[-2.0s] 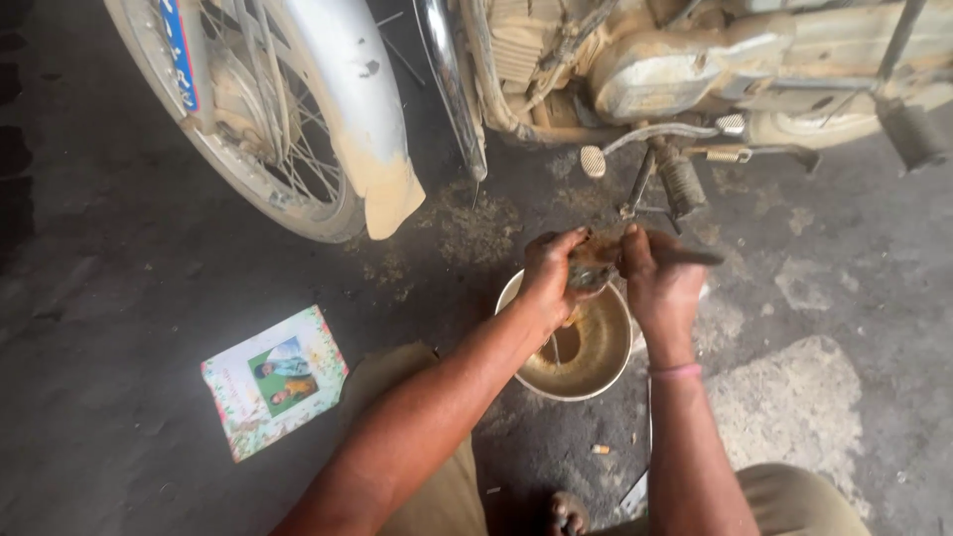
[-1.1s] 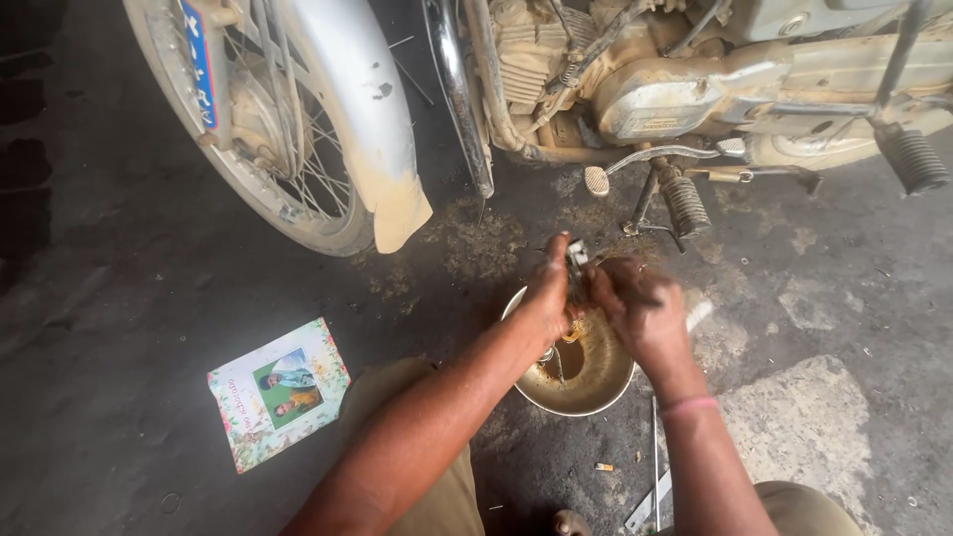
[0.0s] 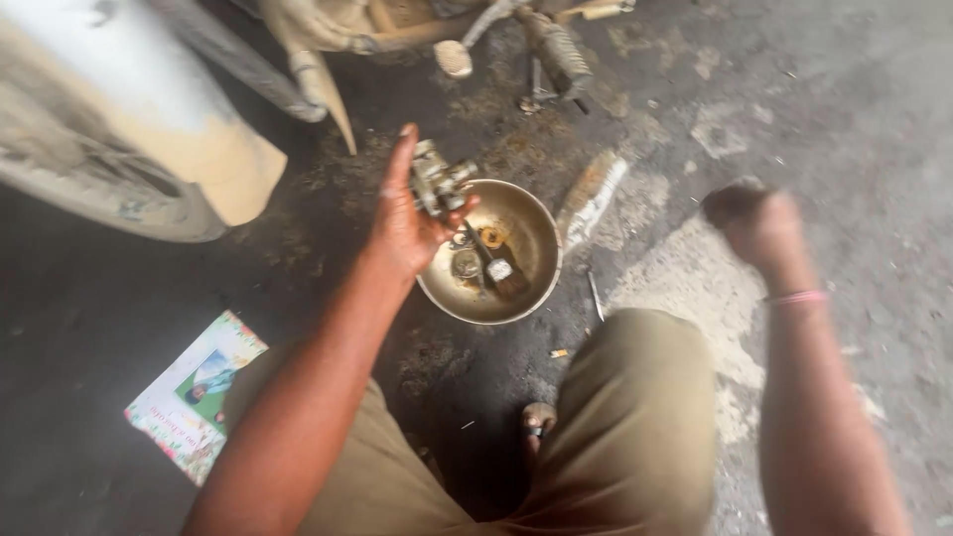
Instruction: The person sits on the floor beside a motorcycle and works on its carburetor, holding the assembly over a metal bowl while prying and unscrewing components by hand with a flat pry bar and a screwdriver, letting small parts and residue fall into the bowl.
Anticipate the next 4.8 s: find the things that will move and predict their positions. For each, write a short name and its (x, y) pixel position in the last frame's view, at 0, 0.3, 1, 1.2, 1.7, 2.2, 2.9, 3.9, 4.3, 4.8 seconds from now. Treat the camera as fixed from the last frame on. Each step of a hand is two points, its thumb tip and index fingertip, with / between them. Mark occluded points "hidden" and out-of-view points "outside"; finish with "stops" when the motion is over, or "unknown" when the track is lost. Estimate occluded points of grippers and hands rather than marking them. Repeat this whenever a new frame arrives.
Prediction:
metal carburetor: (439, 180) (428, 189) (442, 145) (439, 130) (428, 123) (426, 120) (432, 121) (418, 117) (418, 120) (406, 134)
flat metal pry bar with a hole: (609, 360) (609, 360) (729, 33) (490, 119) (473, 143) (469, 134) (470, 99) (461, 130) (467, 139) (502, 139)
left hand: (407, 130)/(437, 154) (418, 141)/(431, 169) (428, 117)/(455, 132) (415, 106)/(439, 111) (412, 107)/(423, 105) (394, 101)/(428, 92) (375, 109)/(432, 107) (404, 108)/(413, 111) (411, 107)/(410, 108) (418, 110)/(416, 108)
right hand: (709, 212)/(705, 207) (635, 342)/(639, 348) (715, 71)/(718, 41) (518, 126)/(511, 116) (491, 157)/(484, 146) (491, 158)/(481, 140) (477, 130)/(474, 99) (480, 146)/(473, 133) (484, 154)/(481, 129) (505, 143)/(498, 115)

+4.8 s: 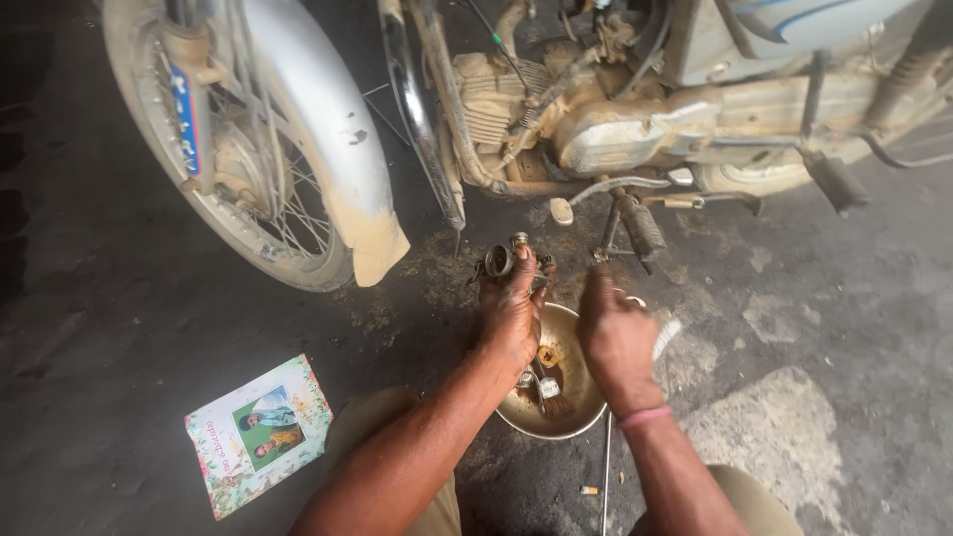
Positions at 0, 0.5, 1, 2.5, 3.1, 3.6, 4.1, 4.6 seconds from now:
metal carburetor: (515, 266) (537, 262) (542, 274) (553, 275) (554, 280) (537, 257) stops
flat metal pry bar with a hole: (598, 290) (642, 302) (667, 245) (640, 247) (652, 267) (635, 295) (619, 308) (622, 299)
left hand: (532, 253)/(526, 249) (539, 260)/(541, 250) (575, 288)/(555, 261) (570, 299)/(553, 267) (553, 264)/(563, 264) (551, 261)/(538, 239) stops
right hand: (592, 292)/(590, 269) (651, 263)/(669, 218) (627, 255)/(614, 249) (581, 272)/(580, 267) (583, 286)/(587, 272) (586, 273)/(594, 268) (574, 267)/(579, 265) (582, 268)/(583, 270)

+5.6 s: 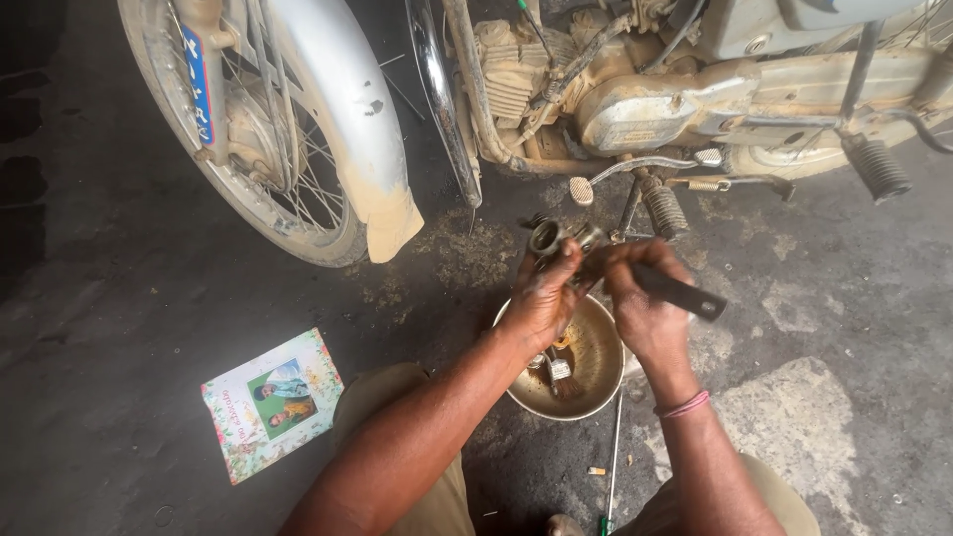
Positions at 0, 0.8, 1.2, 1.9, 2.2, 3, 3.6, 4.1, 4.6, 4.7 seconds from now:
metal carburetor: (560, 241) (578, 264) (577, 274) (572, 278) (579, 274) (556, 244) stops
flat metal pry bar with a hole: (664, 286) (682, 282) (700, 287) (676, 302) (682, 302) (637, 307) (645, 301) (645, 306) (648, 298) (662, 298)
left hand: (569, 248)/(568, 235) (547, 232)/(578, 241) (555, 229)/(596, 262) (552, 232)/(601, 270) (553, 232)/(600, 273) (511, 222)/(576, 231) (518, 225)/(582, 238) (515, 224)/(587, 227) (526, 227)/(572, 223) (529, 232)/(558, 223)
right hand: (605, 263)/(605, 267) (618, 259)/(628, 242) (633, 267)/(631, 256) (620, 274)/(616, 266) (619, 275)/(616, 272) (578, 290)/(582, 269) (578, 291)/(578, 276) (584, 289)/(584, 275) stops

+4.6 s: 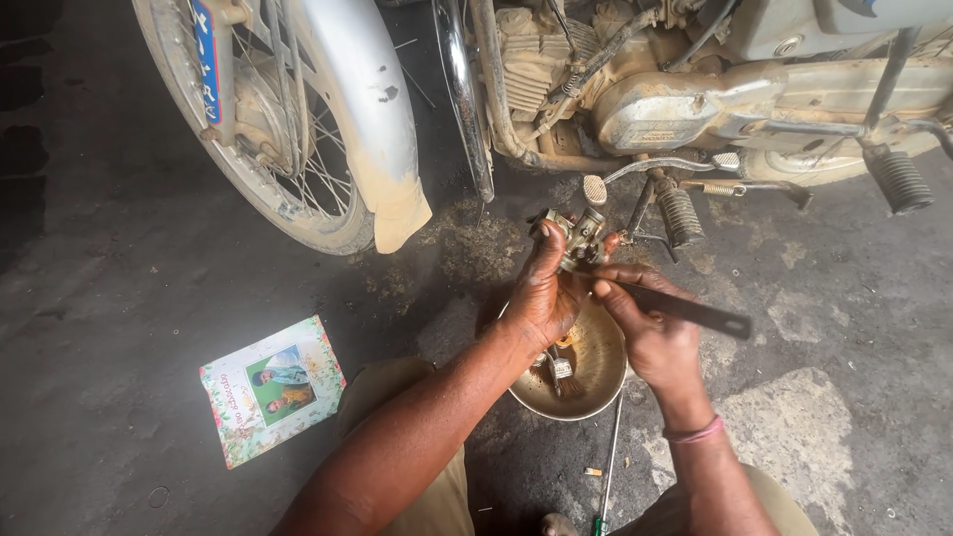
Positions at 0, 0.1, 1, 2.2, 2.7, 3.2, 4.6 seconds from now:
metal carburetor: (575, 240) (578, 241) (576, 244) (577, 255) (553, 243) (604, 305) (569, 280)
small paintbrush with dark handle: (561, 366) (561, 366) (561, 366) (561, 366) (561, 366) hidden (648, 294)
flat metal pry bar with a hole: (670, 305) (685, 306) (665, 309) (655, 324) (722, 288) hidden hidden
left hand: (546, 228)/(592, 227) (549, 233)/(577, 225) (587, 248)/(585, 244) (585, 246)/(595, 251) (572, 237)/(575, 240) (568, 275)/(590, 277) (585, 297)/(571, 249)
right hand: (604, 289)/(603, 276) (610, 290)/(606, 278) (628, 274)/(621, 266) (620, 285)/(618, 269) (682, 314)/(687, 318) (594, 398)/(601, 398) (622, 294)/(622, 273)

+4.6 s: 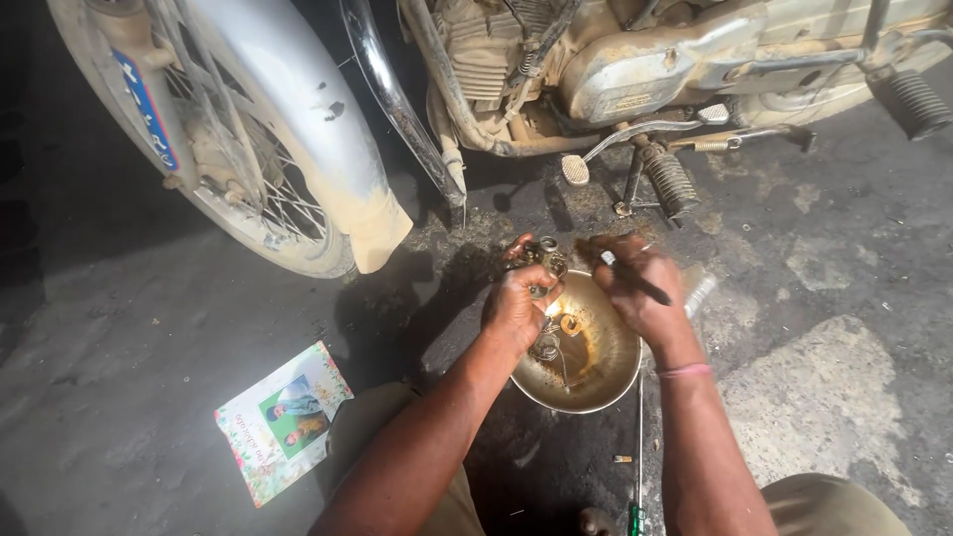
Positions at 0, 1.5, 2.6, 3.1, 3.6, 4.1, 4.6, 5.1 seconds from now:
metal carburetor: (539, 265) (564, 257) (552, 292) (545, 298) (550, 290) (549, 304) (547, 316) (536, 277)
small paintbrush with dark handle: (618, 266) (572, 360) stops
long green-handled screwdriver: (639, 459) (639, 459) (822, 326) (788, 322) (786, 339) (799, 335) (806, 327) (717, 364)
left hand: (555, 279)/(537, 233) (528, 236)/(558, 225) (549, 244)/(582, 255) (555, 243)/(576, 262) (555, 240)/(577, 258) (562, 270)/(581, 278) (578, 287)/(582, 289) (522, 231)/(543, 236)
right hand: (591, 271)/(589, 250) (640, 392)/(639, 386) (653, 301)/(609, 274) (637, 311)/(613, 285) (625, 298)/(598, 273) (626, 319)/(637, 323) (631, 332)/(637, 336) (599, 300)/(566, 269)

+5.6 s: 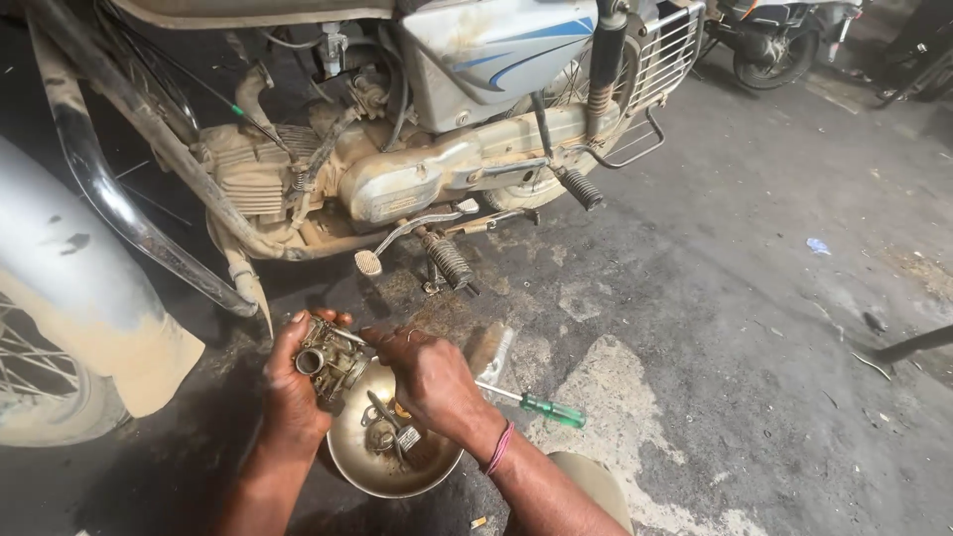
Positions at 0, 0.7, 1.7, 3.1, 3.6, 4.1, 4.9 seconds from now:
metal carburetor: (331, 362) (348, 361) (323, 379) (352, 350) stops
long green-handled screwdriver: (484, 386) (496, 357) (486, 383) (496, 386) (503, 385) (503, 378) (494, 386)
left hand: (305, 317)/(331, 317) (325, 316)/(351, 321) (296, 331)/(316, 333) (318, 312)/(344, 316) stops
right hand: (404, 357)/(373, 331) (399, 356)/(376, 344) (390, 378)/(355, 355) (404, 342)/(377, 325) (410, 348)/(386, 331) (402, 351)/(381, 335) (402, 342)/(385, 332)

